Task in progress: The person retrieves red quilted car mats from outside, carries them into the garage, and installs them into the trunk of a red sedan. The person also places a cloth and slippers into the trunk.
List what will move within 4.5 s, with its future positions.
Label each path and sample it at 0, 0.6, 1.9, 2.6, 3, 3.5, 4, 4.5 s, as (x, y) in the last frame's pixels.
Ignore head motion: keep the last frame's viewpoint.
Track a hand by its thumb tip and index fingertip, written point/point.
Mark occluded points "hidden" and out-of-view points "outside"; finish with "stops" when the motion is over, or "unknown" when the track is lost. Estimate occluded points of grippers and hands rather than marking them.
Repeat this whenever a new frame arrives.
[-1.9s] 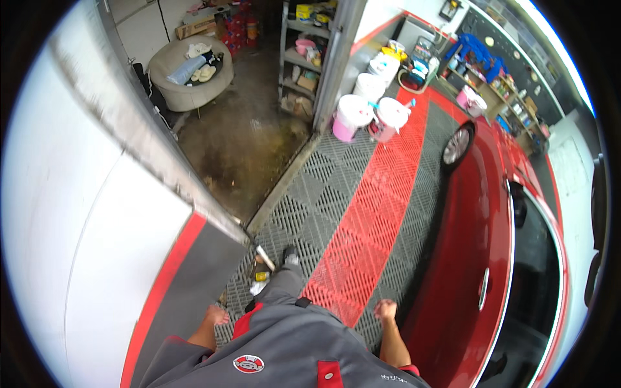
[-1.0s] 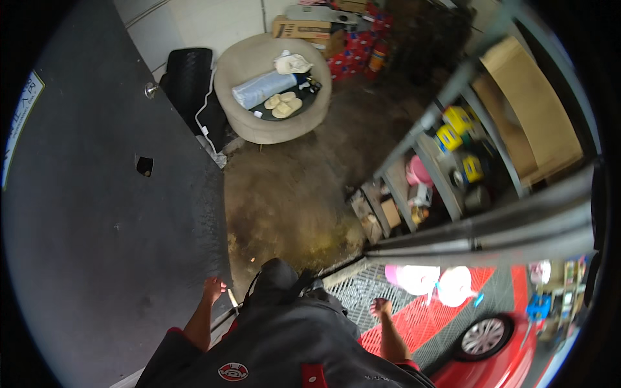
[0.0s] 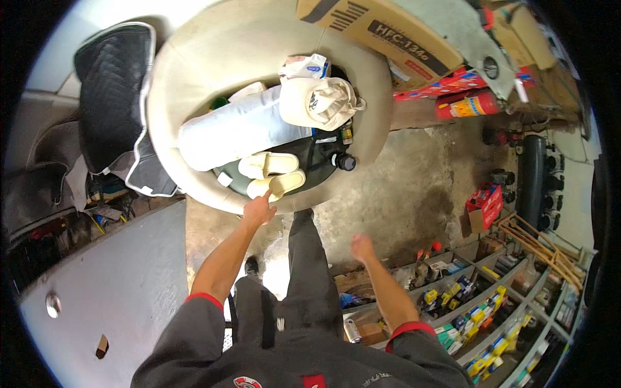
pair of cream slippers: (272, 175) (272, 180) (291, 345) (286, 359) outside outside outside (125, 387)
black bottle: (343, 161) (340, 156) (291, 191) (190, 353) outside (149, 385) (120, 371) (100, 359)
cream baseball cap: (320, 102) (320, 102) (284, 160) (180, 346) outside (144, 382) (125, 359) (97, 352)
left hand: (275, 208)/(270, 190) (265, 194)/(262, 194) (303, 353)/(310, 353) (290, 361)/(297, 359) outside outside outside (129, 387)/(131, 387)
right hand: (353, 242)/(353, 243) (342, 172)/(351, 161) (299, 182)/(296, 161) (190, 343)/(182, 340) (187, 383)/(181, 379) (151, 380)/(146, 376) (129, 362)/(126, 358) (101, 356)/(97, 352)

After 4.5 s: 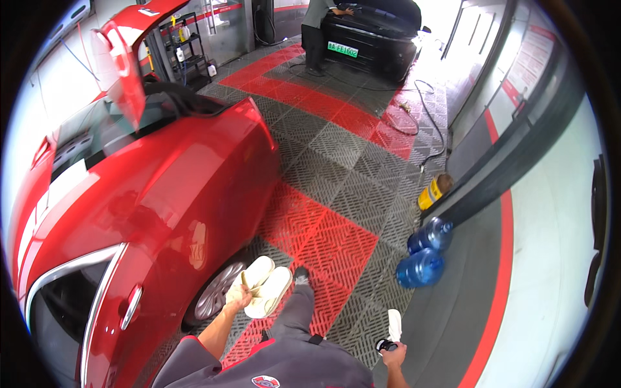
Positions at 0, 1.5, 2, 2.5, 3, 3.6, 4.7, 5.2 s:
pair of cream slippers: (262, 286) (182, 107) (187, 101) hidden hidden hidden hidden hidden
black bottle: (385, 346) (315, 84) (226, 89) (240, 112) (198, 203) (166, 355) outside outside
cream baseball cap: (394, 326) (314, 87) (216, 86) hidden hidden hidden hidden hidden
left hand: (250, 292)/(249, 289) (190, 113)/(189, 119) (301, 135)/(303, 137) (389, 171)/(390, 169) (344, 277)/(343, 275) (339, 374)/(337, 372) outside outside
right hand: (382, 351)/(395, 345) (316, 85)/(316, 81) (229, 89)/(221, 88) (239, 108)/(232, 106) (291, 151)/(286, 144) (171, 351)/(160, 350) outside outside

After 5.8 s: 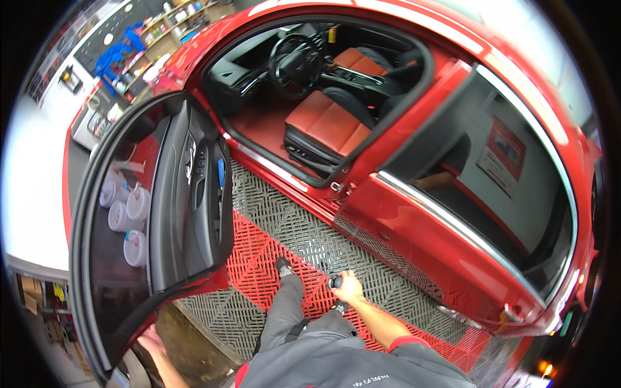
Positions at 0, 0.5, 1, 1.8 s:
black bottle: (336, 282) (288, 217) (296, 149) (343, 88)
left hand: (132, 326)/(134, 314) (122, 313)/(125, 311) (250, 192)/(251, 190) (316, 117)/(308, 105)
right hand: (333, 289)/(340, 275) (288, 222)/(294, 210) (294, 153)/(303, 145) (341, 91)/(352, 81)

